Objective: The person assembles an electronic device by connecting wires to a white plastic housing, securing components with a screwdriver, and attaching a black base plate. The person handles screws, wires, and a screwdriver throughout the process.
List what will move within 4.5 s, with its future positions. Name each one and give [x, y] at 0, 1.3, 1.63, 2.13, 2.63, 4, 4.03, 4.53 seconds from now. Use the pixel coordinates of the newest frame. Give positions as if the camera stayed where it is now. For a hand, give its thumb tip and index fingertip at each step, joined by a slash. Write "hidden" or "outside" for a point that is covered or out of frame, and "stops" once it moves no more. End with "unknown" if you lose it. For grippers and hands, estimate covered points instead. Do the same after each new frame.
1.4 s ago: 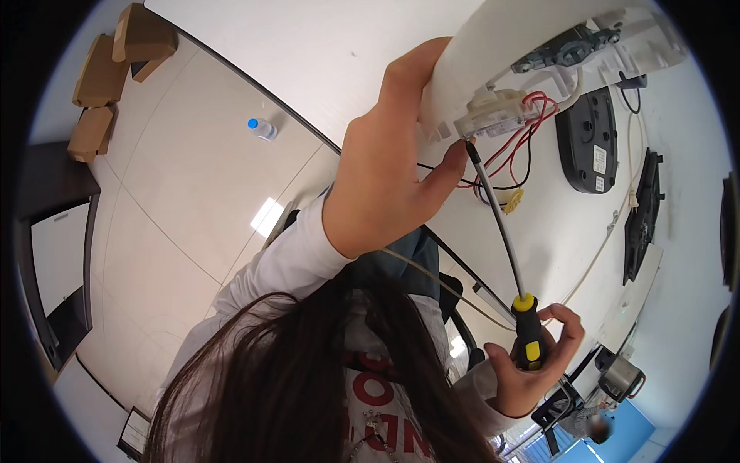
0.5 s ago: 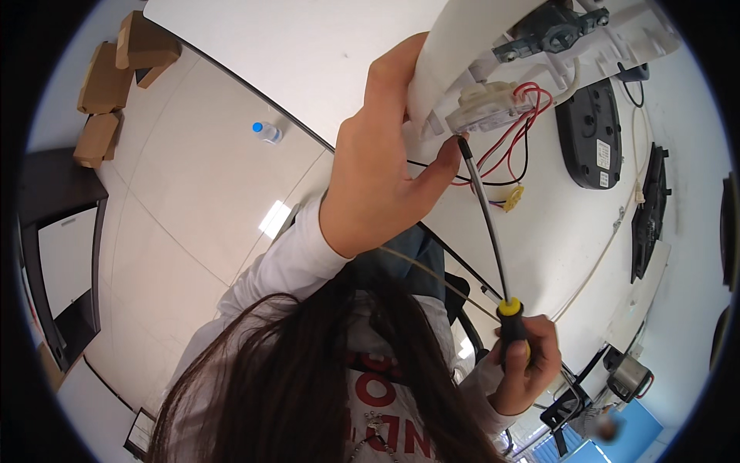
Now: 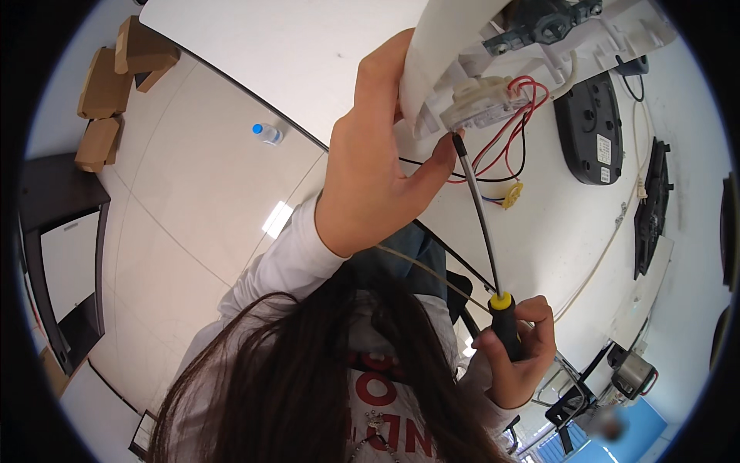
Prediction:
white plastic housing: [549, 44] [464, 9] [450, 6] outside outside [482, 12] [481, 10] outside
black and yellow screwdriver: [491, 260] [536, 288] [569, 262] [573, 262] [589, 230] [607, 227] stops
yellow rotary switch with wires: [512, 196] [481, 191] [467, 186] [451, 181] [449, 183] [502, 191] [497, 190] [475, 187]
left hand: [441, 134]/[424, 37] [384, 129]/[327, 63] [368, 120]/[316, 58] [360, 115]/[302, 56] [356, 119]/[297, 58] [411, 138]/[339, 54] [406, 136]/[338, 56] [395, 121]/[320, 47]
right hand: [480, 333]/[508, 313] [537, 325]/[536, 300] [564, 299]/[573, 289] [592, 276]/[600, 261] [609, 266]/[615, 246] [620, 210]/[624, 204] stops

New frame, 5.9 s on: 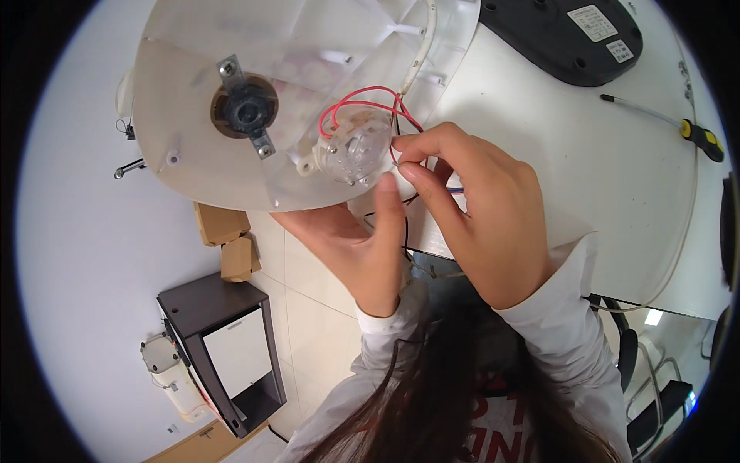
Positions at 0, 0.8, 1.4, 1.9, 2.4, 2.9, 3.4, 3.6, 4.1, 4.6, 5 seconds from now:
white plastic housing: [312, 64] [297, 69] [296, 76] [300, 69] [327, 59] [345, 41] [330, 60] [333, 59] [323, 74] stops
black and yellow screwdriver: [671, 122] [671, 122] [671, 122] [671, 122] [671, 122] [673, 126] [610, 197] [582, 182] [569, 185] [568, 184] [565, 196]
small silver screw: [395, 164] [393, 139] [393, 135] [395, 129] [399, 131] [403, 132] [406, 134] [411, 131] [440, 126] stops
yellow rotary switch with wires: hidden hidden hidden hidden [500, 171] [504, 168] [486, 175] stops
left hand: [386, 166]/[291, 154] [364, 157]/[298, 147] [370, 164]/[301, 154] [373, 160]/[299, 153] [369, 165]/[304, 157] [376, 165]/[309, 160] [403, 162]/[310, 150] stops
right hand: [419, 169]/[423, 160] [408, 141]/[420, 134] [409, 134]/[416, 139] [406, 143]/[413, 139] [617, 175]/[618, 139] [708, 158]/[702, 120] [660, 247]/[674, 208] [624, 241]/[635, 205] [615, 243]/[624, 205] [612, 242]/[623, 203] [611, 257]/[625, 214]

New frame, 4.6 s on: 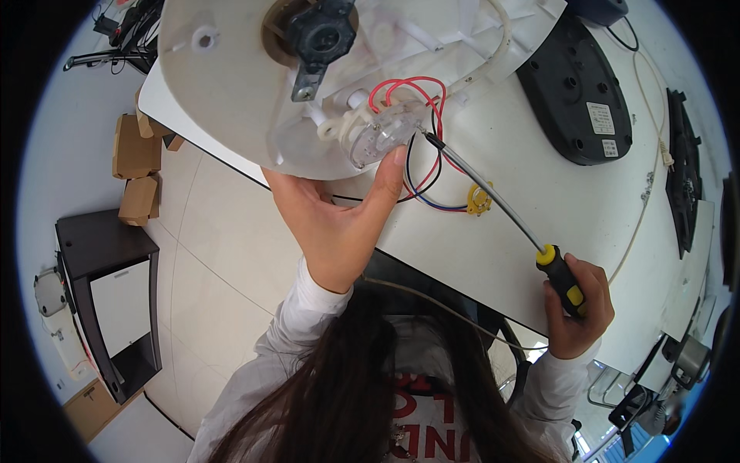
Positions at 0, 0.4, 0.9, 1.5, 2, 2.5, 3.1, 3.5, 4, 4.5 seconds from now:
white plastic housing: [370, 32] [368, 34] [375, 38] [385, 36] [384, 36] [383, 36] [397, 37] [409, 42] [405, 38] [404, 36]
black and yellow screwdriver: [520, 227] [517, 237] [516, 253] [521, 260] [526, 256] [520, 257] [527, 257] [531, 260] [531, 253] [544, 248]
small silver screw: [421, 132] [419, 132] [420, 135] [430, 137] [431, 134] [429, 135] [436, 141] [441, 145] [438, 141] [435, 139]
right hand: [544, 284]/[568, 258] [541, 296]/[569, 266] [531, 328]/[573, 300] [535, 335]/[578, 310] [534, 339]/[582, 312] [526, 334]/[572, 308] [545, 332]/[580, 304] [534, 342]/[580, 306] [554, 330]/[571, 312] [571, 328]/[602, 301]

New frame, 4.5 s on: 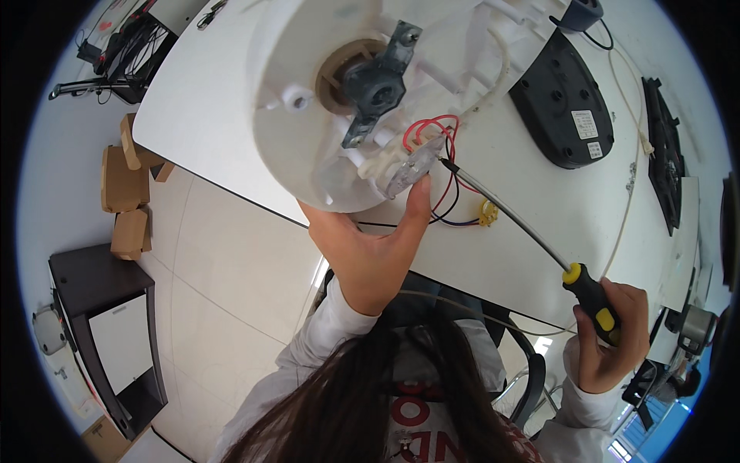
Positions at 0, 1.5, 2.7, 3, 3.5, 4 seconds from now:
black and yellow screwdriver: [546, 248] [534, 255] [520, 258] [533, 246] [522, 259] [537, 240]
left hand: [422, 183]/[329, 138] [420, 186]/[337, 141] [410, 196]/[334, 143] [409, 203]/[333, 148] [400, 211]/[326, 150] [392, 203]/[334, 150]
right hand: [578, 314]/[603, 286] [563, 316]/[579, 285] [554, 333]/[546, 297] [561, 302]/[578, 272] [589, 299]/[545, 302] [569, 292]/[583, 258]

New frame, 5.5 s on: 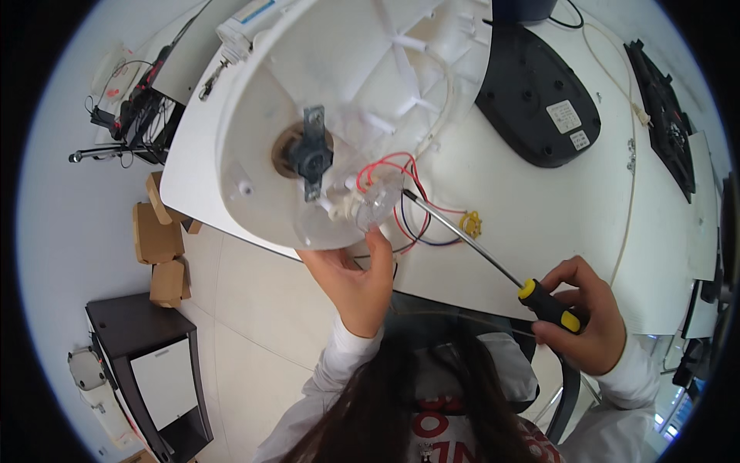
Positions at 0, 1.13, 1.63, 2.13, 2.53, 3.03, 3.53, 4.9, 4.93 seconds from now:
white plastic housing: [358, 110] [366, 87] [378, 82] [371, 84] [380, 80] [373, 88] [377, 89] [370, 82] [369, 82]
black and yellow screwdriver: [501, 267] [506, 287] hidden [634, 440] [635, 430] [632, 427] [629, 427] [629, 218] [628, 217]
yellow rotary switch with wires: [471, 225] [468, 229] [444, 227] [432, 224] [438, 225] [443, 227] [446, 227] [460, 228] [460, 228]
left hand: [377, 228]/[314, 203] [379, 230]/[314, 205] [358, 226]/[302, 202] [344, 222]/[286, 200] [352, 222]/[289, 199] [353, 225]/[290, 200] [355, 224]/[290, 200] [370, 228]/[303, 203] [369, 228]/[303, 202]
right hand: [537, 330]/[548, 283] [558, 291]/[515, 332] unknown

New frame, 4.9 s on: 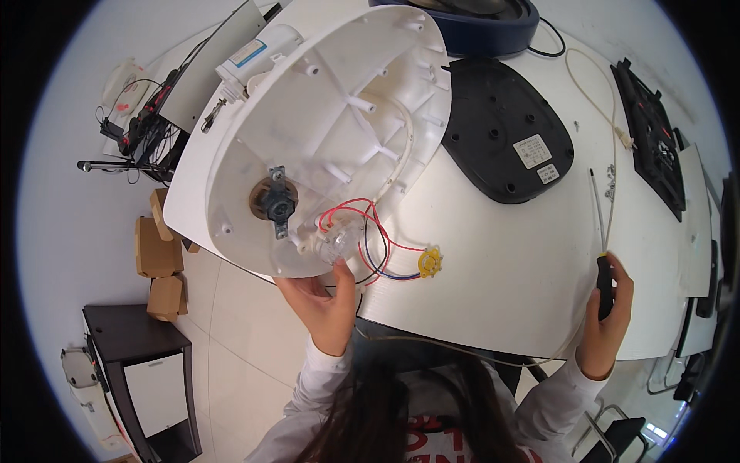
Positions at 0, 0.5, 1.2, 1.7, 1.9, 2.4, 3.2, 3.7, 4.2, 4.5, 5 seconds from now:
black and yellow screwdriver: [604, 245] [591, 247] [585, 255] stops
yellow rotary switch with wires: [429, 262] [430, 261] [429, 263] [435, 219] [440, 205] [416, 136] [456, 142] [459, 190] stops
cream power cord: [572, 336] [572, 336] [572, 336] [572, 336] [572, 336] [572, 336] [572, 336] [565, 341] [535, 352] [615, 364] hidden
left hand: [342, 261]/[285, 236] [344, 262]/[288, 236] [301, 289]/[276, 257] [338, 300]/[324, 277] [351, 303]/[334, 287] [357, 304]/[348, 292] [304, 266]/[287, 246] [303, 266]/[286, 244] [293, 259]/[276, 238] [293, 252]/[277, 236] [356, 299]/[350, 279]
right hand: [601, 297]/[612, 257] [579, 294]/[590, 262] [431, 285]/[422, 253] [432, 240]/[429, 212] [436, 225]/[436, 195] [410, 154]/[405, 118] [488, 138]/[466, 107] [572, 351]/[577, 330] [528, 355]/[533, 352] [618, 360]/[628, 360] unknown

